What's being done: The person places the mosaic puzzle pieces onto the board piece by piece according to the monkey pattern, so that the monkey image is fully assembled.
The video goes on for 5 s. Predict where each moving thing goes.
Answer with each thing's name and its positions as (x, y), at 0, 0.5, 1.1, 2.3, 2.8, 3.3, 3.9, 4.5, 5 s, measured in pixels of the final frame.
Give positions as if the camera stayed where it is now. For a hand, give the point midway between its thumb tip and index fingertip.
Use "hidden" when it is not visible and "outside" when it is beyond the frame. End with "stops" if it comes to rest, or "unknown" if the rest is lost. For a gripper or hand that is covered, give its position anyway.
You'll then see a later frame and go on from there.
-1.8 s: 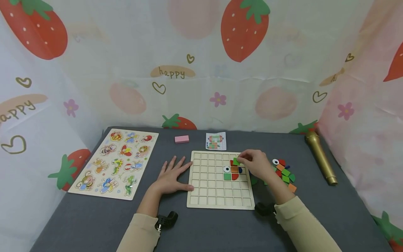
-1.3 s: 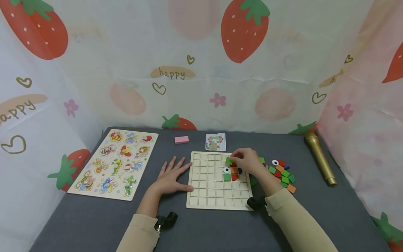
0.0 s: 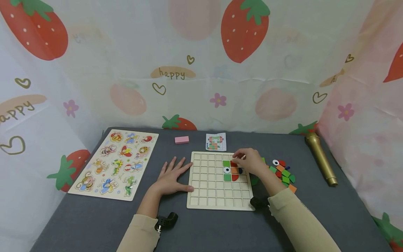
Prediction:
green square tile: (263, 160) (262, 158) (261, 156) (257, 156) (242, 159) (229, 161) (221, 161) stops
right hand: (228, 157) (242, 155) (253, 154) (250, 156) (238, 155) (226, 156) (217, 157) (215, 160) (221, 154)

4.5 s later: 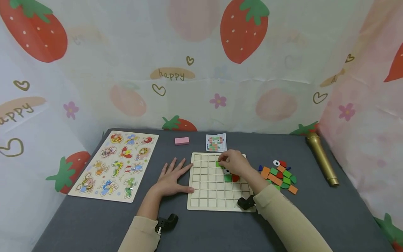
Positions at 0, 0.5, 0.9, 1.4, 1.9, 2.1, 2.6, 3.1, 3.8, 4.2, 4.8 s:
green square tile: (287, 174) (287, 174) (287, 174) (287, 174) (287, 174) (287, 174) (287, 174) (286, 174) (285, 166) (273, 161) (258, 159)
right hand: (215, 161) (222, 155) (234, 154) (253, 155) (270, 160) (278, 162) (281, 169) (280, 171) (278, 164) (268, 158) (253, 157)

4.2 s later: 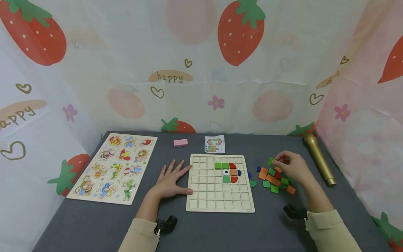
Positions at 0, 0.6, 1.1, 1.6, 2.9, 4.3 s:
green square tile: (271, 162) (256, 160) (240, 159) (225, 159) (210, 166) (210, 165)
right hand: (266, 159) (252, 157) (237, 156) (223, 156) (207, 162) (249, 157)

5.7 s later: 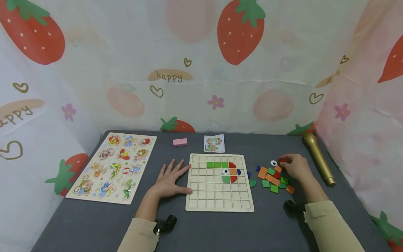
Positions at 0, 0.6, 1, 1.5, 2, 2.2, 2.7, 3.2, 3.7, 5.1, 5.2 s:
red quarter-circle tile: (280, 163) (276, 152) (262, 155) (249, 156) (231, 160) (226, 161) (211, 162) (202, 162) stops
right hand: (272, 158) (266, 150) (255, 153) (243, 154) (227, 157) (222, 158) (210, 160) (201, 159) (199, 160) stops

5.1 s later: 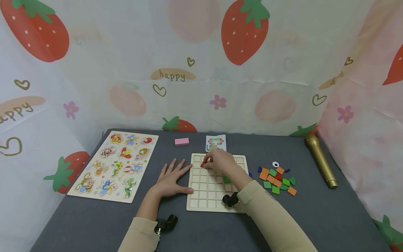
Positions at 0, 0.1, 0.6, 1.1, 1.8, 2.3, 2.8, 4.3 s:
orange square tile: (271, 179) (271, 179) (271, 179) (271, 179) (270, 178) (269, 177) (256, 170) (211, 166)
right hand: (200, 163) (201, 163) (212, 158) (243, 163) (261, 174) (262, 175) (250, 168) (207, 162)

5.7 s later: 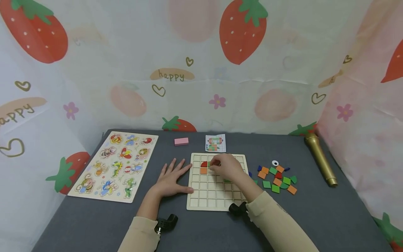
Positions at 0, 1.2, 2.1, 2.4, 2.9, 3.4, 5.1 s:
blue semicircle tile: (259, 168) hidden (256, 168) (251, 163) (238, 156) (224, 162) (197, 172)
right hand: (207, 165) (246, 161) (250, 164) (247, 159) (234, 155) (220, 159) (195, 164)

